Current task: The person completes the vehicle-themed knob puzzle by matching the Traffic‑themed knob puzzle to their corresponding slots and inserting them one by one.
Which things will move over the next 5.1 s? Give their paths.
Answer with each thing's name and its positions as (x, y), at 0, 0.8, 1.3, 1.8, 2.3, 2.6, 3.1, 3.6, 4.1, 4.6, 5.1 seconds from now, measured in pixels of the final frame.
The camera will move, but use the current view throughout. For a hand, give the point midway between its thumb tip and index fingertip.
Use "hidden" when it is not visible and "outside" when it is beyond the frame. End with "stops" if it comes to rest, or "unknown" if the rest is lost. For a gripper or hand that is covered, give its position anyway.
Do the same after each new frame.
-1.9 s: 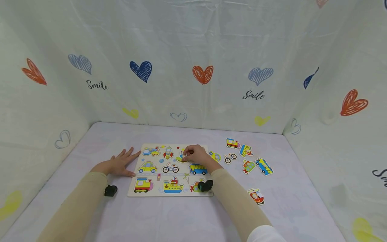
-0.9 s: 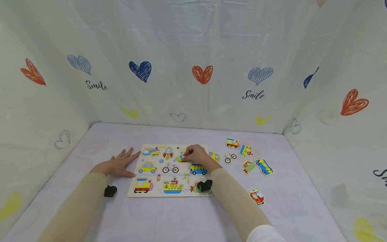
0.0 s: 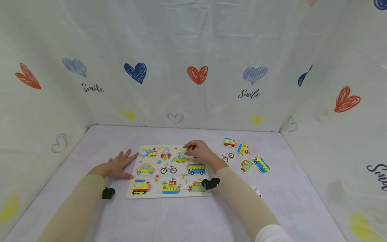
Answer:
red helicopter puzzle piece: (256, 192) (256, 192) (256, 192) (256, 192) (256, 192) (256, 192) (252, 196) (252, 196) (252, 196) (251, 196) (242, 186)
right hand: (182, 152) (204, 155) (221, 164) (230, 173) (238, 182) (243, 187) (247, 195) (249, 198) (248, 197) (248, 196) (240, 187)

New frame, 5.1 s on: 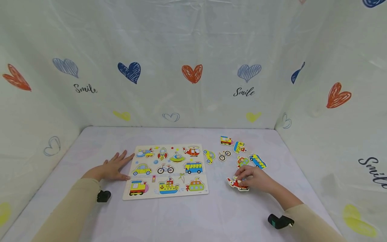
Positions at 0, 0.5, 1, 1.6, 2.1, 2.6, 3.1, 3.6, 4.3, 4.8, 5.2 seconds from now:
red helicopter puzzle piece: (239, 184) (227, 178) (217, 170) (204, 159) (197, 154) (193, 152) stops
right hand: (236, 185) (223, 178) (213, 170) (200, 159) (193, 154) (190, 151) stops

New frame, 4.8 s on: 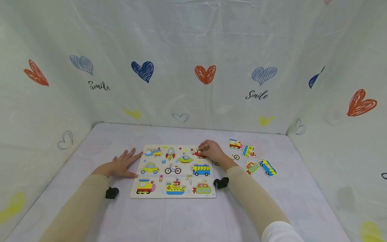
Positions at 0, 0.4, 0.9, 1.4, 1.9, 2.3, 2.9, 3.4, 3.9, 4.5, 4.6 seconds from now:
yellow car puzzle piece: (217, 163) (217, 163) (217, 163) (217, 163) (217, 163) (217, 163) (218, 160) (218, 160) (218, 158) (212, 158) (210, 158)
right hand: (196, 153) (196, 153) (195, 152) (200, 152) (211, 153) (215, 157) (216, 159) (216, 159) (217, 157) (211, 156) (209, 156)

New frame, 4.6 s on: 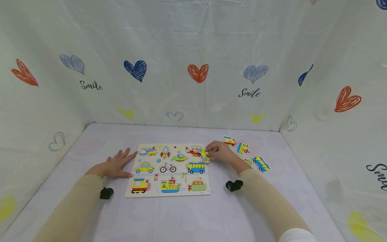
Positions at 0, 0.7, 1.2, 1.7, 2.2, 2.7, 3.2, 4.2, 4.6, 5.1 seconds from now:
yellow car puzzle piece: (204, 155) (189, 158) (179, 162) (168, 163) (158, 165) (149, 166) (146, 168) stops
right hand: (204, 154) (188, 158) (177, 162) (166, 164) (156, 166) (146, 166) (144, 166) (140, 168) stops

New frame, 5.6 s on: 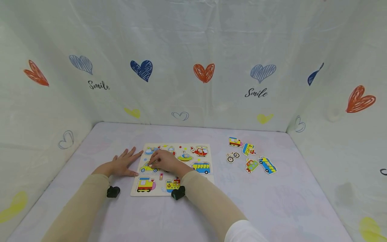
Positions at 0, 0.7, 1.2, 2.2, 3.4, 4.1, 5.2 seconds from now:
right hand: (145, 168) (145, 167) (150, 170) (173, 164) (206, 160) (221, 156) (231, 157)

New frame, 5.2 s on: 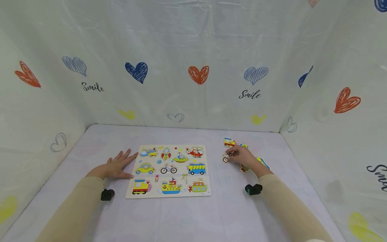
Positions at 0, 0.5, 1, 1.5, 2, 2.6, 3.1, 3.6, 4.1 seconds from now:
bicycle puzzle piece: (229, 157) (229, 157) (228, 157) (229, 158) (229, 157) (227, 157) (221, 158) (213, 160) (204, 164)
right hand: (226, 158) (225, 158) (225, 158) (225, 158) (225, 158) (224, 158) (218, 159) (209, 162) (200, 165)

